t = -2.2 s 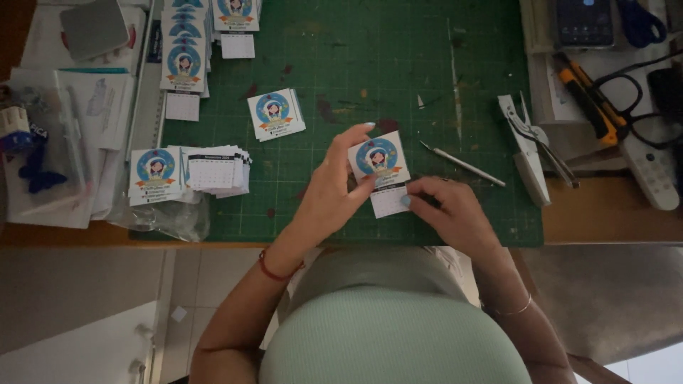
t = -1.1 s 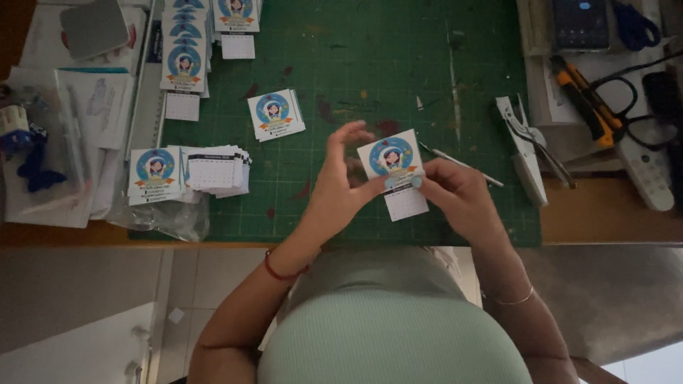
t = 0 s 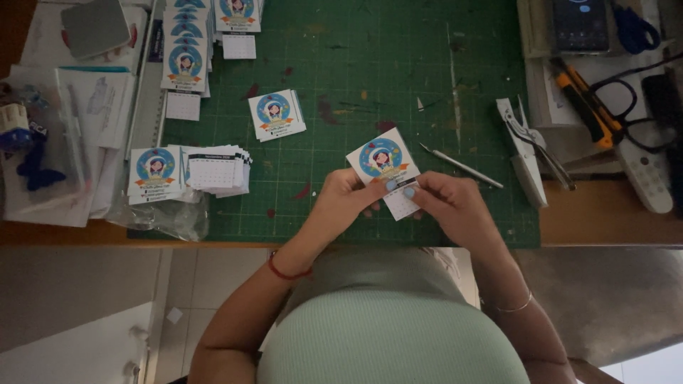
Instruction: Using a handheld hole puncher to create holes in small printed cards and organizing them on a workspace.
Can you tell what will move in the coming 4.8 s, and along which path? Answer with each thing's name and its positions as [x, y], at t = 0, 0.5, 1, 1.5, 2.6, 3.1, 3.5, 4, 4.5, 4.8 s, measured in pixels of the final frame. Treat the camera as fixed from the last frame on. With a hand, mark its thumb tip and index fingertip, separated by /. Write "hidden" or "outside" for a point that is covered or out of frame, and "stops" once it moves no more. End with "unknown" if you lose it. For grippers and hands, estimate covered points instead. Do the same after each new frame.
printed card with mini calendar attached: [387, 172] [388, 172] [401, 170] [400, 173] [363, 109] [372, 116] [374, 121] [385, 117] [403, 110] [409, 87]
white and metal plier-style puncher: [526, 153] [526, 153] [526, 153] [526, 153] [441, 193] [422, 186] [419, 175] [430, 169] [434, 168] [430, 149]
left hand: [387, 185]/[387, 188] [386, 184]/[389, 186] [387, 176]/[394, 180] [395, 183]/[396, 189] [357, 128]/[362, 140] [367, 135]/[372, 141] [370, 138]/[369, 157] [386, 135]/[379, 159] [427, 189]/[420, 171] [458, 180]/[435, 179]
right hand: [413, 193]/[406, 200] [414, 186]/[405, 183] [420, 176]/[417, 182] [419, 175]/[416, 181] [442, 240]/[443, 195] [422, 229]/[417, 187] [417, 213]/[416, 174] [423, 211]/[420, 190] [418, 205]/[419, 198] [418, 178]/[413, 166]

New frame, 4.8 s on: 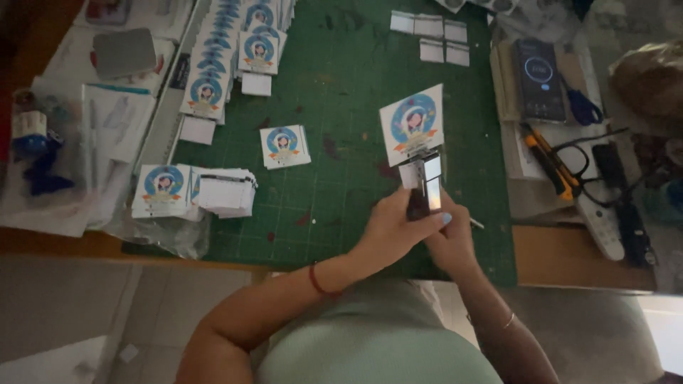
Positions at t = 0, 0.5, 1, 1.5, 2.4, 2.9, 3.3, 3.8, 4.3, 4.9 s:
printed card with mini calendar attached: [414, 134] [399, 134] [267, 65] [260, 61] [258, 69] [255, 63] stops
white and metal plier-style puncher: [427, 187] [421, 186] [434, 196] [435, 200] [460, 195] [491, 168] [485, 168] [504, 176] stops
slim silver craft knife: [474, 222] [474, 222] [474, 222] [474, 222] [474, 222] [474, 222] [474, 222] [443, 175] [485, 25] outside
printed card with blue logo: [283, 146] [283, 146] [283, 146] [283, 146] [283, 146] [283, 146] [281, 144] [301, 140] [334, 167] [334, 167]
left hand: [450, 216]/[429, 214] [391, 133]/[388, 110] [261, 56]/[259, 22] [249, 38]/[239, 8] [281, 49]/outside [288, 66]/[290, 43] [282, 152]/[272, 126] [297, 125]/[302, 126] [357, 103]/[350, 102] [393, 24]/outside
right hand: [415, 212]/[410, 201] [413, 218]/[419, 198] [427, 231]/[435, 201] [429, 232]/[439, 200] [444, 227]/[463, 190] [484, 190]/[509, 171] [482, 190]/[506, 170] [442, 218]/[447, 206] [461, 103]/[462, 95] [432, 62]/[430, 42]

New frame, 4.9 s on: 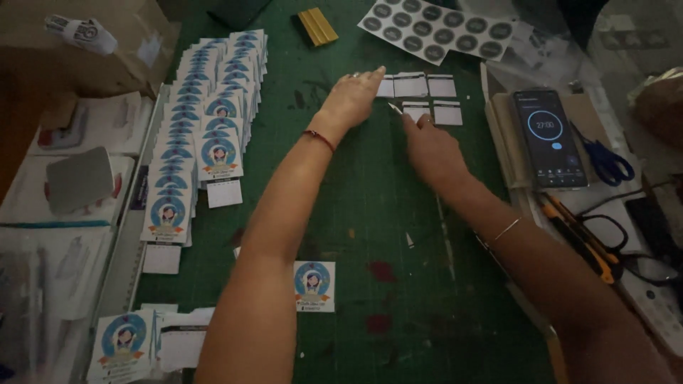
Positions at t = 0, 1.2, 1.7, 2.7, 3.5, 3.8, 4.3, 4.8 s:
slim silver craft knife: [401, 113] [490, 238] [421, 362] outside outside outside outside outside
printed card with blue logo: [313, 286] [313, 286] [313, 286] [313, 286] [313, 286] [306, 291] [311, 305] [363, 326]
small white calendar pad: [384, 85] [418, 225] [399, 340] [383, 348] [390, 348] [400, 345] [399, 350] [392, 353]
left hand: [364, 94]/[383, 66] [404, 237]/[410, 222] [368, 367]/[384, 338] [364, 362]/[371, 350] [359, 362]/[361, 349] [280, 312]/[298, 274] [292, 323]/[302, 297] [362, 362]/[338, 306]
right hand: [410, 142]/[406, 117] [458, 234]/[436, 240] [424, 345]/[418, 332] [402, 361]/[398, 345] [414, 366]/[408, 361] [425, 366]/[416, 356] [425, 363]/[412, 351] [417, 369]/[408, 355]

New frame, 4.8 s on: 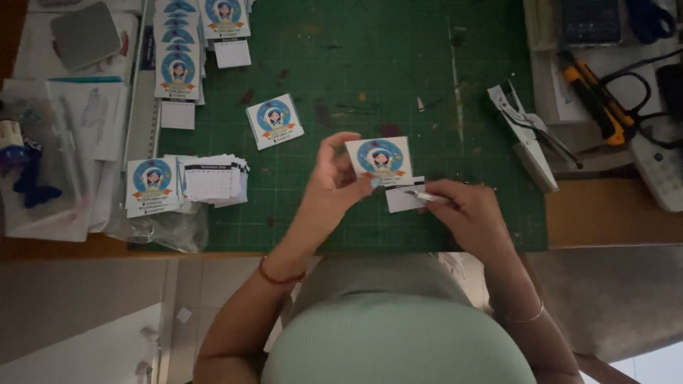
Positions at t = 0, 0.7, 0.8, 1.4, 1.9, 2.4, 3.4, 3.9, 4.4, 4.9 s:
slim silver craft knife: [431, 197] [431, 204] [431, 204] [436, 204] [442, 197] [454, 192] [444, 196] [446, 194] [466, 176] [458, 167]
printed card with blue logo: [380, 162] [397, 164] [398, 163] [395, 161] [398, 163] [406, 172] [402, 159] [401, 159] [409, 163] [404, 155]
small white calendar pad: [406, 195] [399, 203] [399, 203] [401, 206] [400, 209] [413, 215] [413, 207] [412, 207] [418, 208] [416, 201]
left hand: [379, 182]/[357, 142] [396, 180]/[397, 181] [395, 180]/[396, 190] [391, 177]/[394, 196] [395, 176]/[394, 200] [406, 185]/[401, 202] [400, 176]/[402, 193] [402, 174]/[403, 191] [407, 178]/[405, 197] [404, 177]/[397, 192]
right hand: [429, 204]/[421, 193] [421, 208]/[408, 202] [422, 210]/[411, 205] [421, 208]/[411, 210] [423, 203]/[415, 206] [427, 194]/[422, 202] [416, 191]/[417, 209] [422, 200]/[420, 213] [426, 182]/[422, 187] [437, 175]/[432, 164]

